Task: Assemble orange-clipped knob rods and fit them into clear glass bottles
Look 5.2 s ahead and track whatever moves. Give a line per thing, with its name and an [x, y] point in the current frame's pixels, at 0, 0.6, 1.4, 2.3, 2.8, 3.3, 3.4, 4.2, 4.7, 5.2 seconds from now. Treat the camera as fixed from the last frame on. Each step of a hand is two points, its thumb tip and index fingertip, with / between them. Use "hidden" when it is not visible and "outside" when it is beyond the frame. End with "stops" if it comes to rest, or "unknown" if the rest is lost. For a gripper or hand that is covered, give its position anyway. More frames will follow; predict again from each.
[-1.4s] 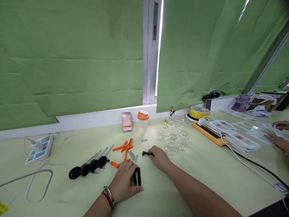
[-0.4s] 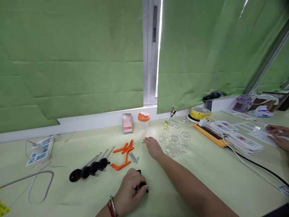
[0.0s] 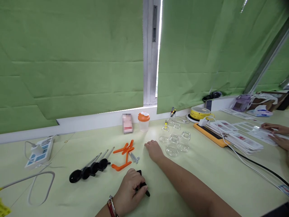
black L-shaped plastic piece: [145, 190] [143, 187] [146, 186] [147, 183] stops
small metal pin: [144, 148] [146, 158] [148, 160] [153, 164] hidden hidden hidden hidden hidden hidden
left hand: [146, 185]/[144, 190] [143, 186]/[143, 189] [146, 187]/[148, 192] [152, 187]/[150, 184] [152, 188]/[148, 188] [152, 189]/[149, 188] [152, 189]/[148, 189] [153, 189]/[145, 193] stops
right hand: [149, 148]/[145, 148] [149, 159]/[141, 156] [151, 159]/[146, 158] [155, 167]/[151, 164] [150, 174]/[147, 172] [147, 176]/[145, 176] [147, 176]/[145, 176] [147, 182]/[143, 180] [147, 185]/[144, 182] [152, 168]/[149, 163]

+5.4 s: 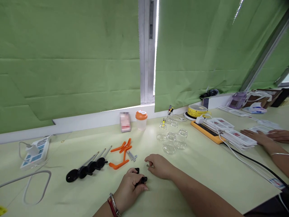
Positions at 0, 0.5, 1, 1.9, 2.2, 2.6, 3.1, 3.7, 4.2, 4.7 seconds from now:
black L-shaped plastic piece: [143, 180] [142, 180] [142, 179] [144, 174] [143, 174] [142, 176] [145, 168] [153, 149] [152, 142] [152, 143]
black L-shaped plastic piece: [137, 171] [137, 171] [137, 171] [137, 171] [137, 177] [139, 179] hidden hidden hidden hidden
black L-shaped plastic piece: hidden hidden hidden [132, 177] [133, 183] [137, 180] [142, 164] [147, 148] hidden hidden
black L-shaped plastic piece: hidden hidden hidden [129, 180] [130, 188] [134, 183] [138, 167] [142, 152] hidden hidden
small metal pin: [148, 165] [143, 167] [141, 173] hidden hidden hidden hidden hidden hidden hidden
left hand: [150, 185]/[144, 192] [149, 186]/[145, 190] [148, 184]/[144, 189] [141, 188]/[140, 165] [139, 202]/[141, 166] [145, 194]/[140, 160] [134, 174]/[134, 157] [133, 173]/[135, 160] stops
right hand: [151, 169]/[146, 164] [145, 165]/[140, 162] [147, 176]/[140, 174] [146, 167]/[144, 165] [144, 167]/[141, 167] [144, 171]/[138, 165] [130, 202]/[125, 178] [141, 165]/[139, 153] [142, 157]/[139, 148] [142, 156]/[139, 147]

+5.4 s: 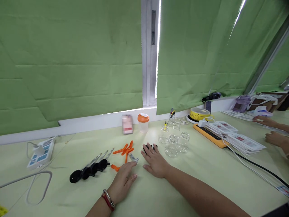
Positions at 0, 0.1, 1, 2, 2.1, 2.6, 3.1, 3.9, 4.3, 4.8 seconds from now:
black knob with metal rod: [104, 163] [104, 163] hidden [100, 161] [102, 161] [120, 167] [124, 169] stops
orange angled clip: [116, 168] [116, 168] [116, 168] [117, 175] [117, 177] [146, 155] [152, 153] [147, 154] [147, 155] [145, 157]
left hand: [135, 174]/[137, 164] [136, 176]/[138, 164] [116, 164]/[113, 151] [105, 159]/[100, 151] [107, 159]/[105, 152] [119, 172]/[125, 166] [126, 169]/[129, 166] stops
right hand: [143, 167]/[141, 152] [144, 179]/[140, 161] [145, 193]/[140, 169] [128, 183]/[119, 178] [129, 181]/[120, 180] [151, 160]/[149, 156] [155, 150]/[151, 155] [150, 155]/[148, 155] stops

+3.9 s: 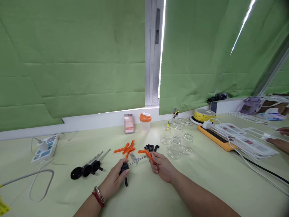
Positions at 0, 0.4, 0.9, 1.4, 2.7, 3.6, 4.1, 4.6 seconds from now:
black knob with metal rod: [125, 168] [125, 168] [126, 168] [126, 168] [128, 171] [131, 174] stops
orange angled clip: [148, 153] [147, 154] [146, 156] [143, 158] [139, 163] [137, 167] stops
left hand: [128, 170]/[129, 163] [128, 169]/[129, 164] [128, 170]/[130, 164] [129, 170]/[130, 164] [130, 175]/[131, 161] [133, 179]/[133, 162] [135, 183]/[135, 164] [137, 187]/[134, 166]
right hand: [151, 155]/[149, 155] [152, 156]/[149, 155] [151, 157]/[148, 157] [150, 159]/[146, 158] [146, 172]/[142, 164] [144, 176]/[139, 172] [143, 176]/[138, 176] [143, 177]/[138, 176]

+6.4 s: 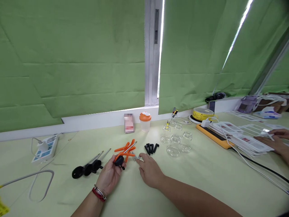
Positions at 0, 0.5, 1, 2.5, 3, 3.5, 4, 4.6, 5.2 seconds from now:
black knob with metal rod: [120, 160] [119, 161] [119, 162] [129, 163] [133, 163] [135, 164] stops
orange angled clip: [124, 154] [123, 155] [123, 155] [134, 158] [137, 157] [139, 158] [140, 158] [136, 160] [134, 161]
silver metal spring: [135, 159] [134, 159] [132, 163] [130, 181] [133, 165] [136, 149] [136, 151] [135, 154] [134, 156]
left hand: [117, 155]/[122, 157] [116, 155]/[121, 157] [117, 156]/[122, 158] [129, 154]/[131, 161] [132, 155]/[135, 159] [133, 155]/[138, 160] [133, 155]/[138, 160] stops
right hand: [142, 168]/[136, 161] [137, 171]/[133, 165] [138, 174]/[136, 174] [135, 199]/[136, 201] [133, 202]/[135, 204] [139, 144]/[137, 143] [137, 147]/[137, 146] [135, 152]/[135, 151] [134, 156]/[133, 157]

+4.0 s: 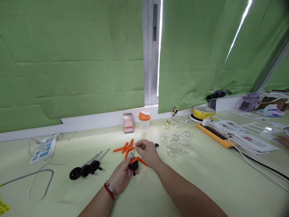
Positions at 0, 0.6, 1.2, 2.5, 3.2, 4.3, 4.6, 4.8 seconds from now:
orange angled clip: [138, 159] [135, 161] [132, 162] [131, 163] [131, 163] [133, 161] [133, 157] [131, 155]
silver metal spring: [134, 151] [133, 155] [132, 157] [132, 156] hidden hidden hidden hidden
left hand: [131, 156]/[136, 161] [132, 156]/[137, 162] [132, 156]/[138, 161] [131, 156]/[138, 162] [130, 156]/[136, 156] [138, 165]/[138, 168] [136, 162]/[135, 165] [133, 160]/[134, 163]
right hand: [135, 147]/[135, 147] [133, 153]/[133, 152] [132, 157]/[131, 157] [134, 161]/[131, 165] [135, 170]/[131, 164] [134, 169]/[131, 161] [155, 141]/[152, 141] [155, 146]/[154, 148]

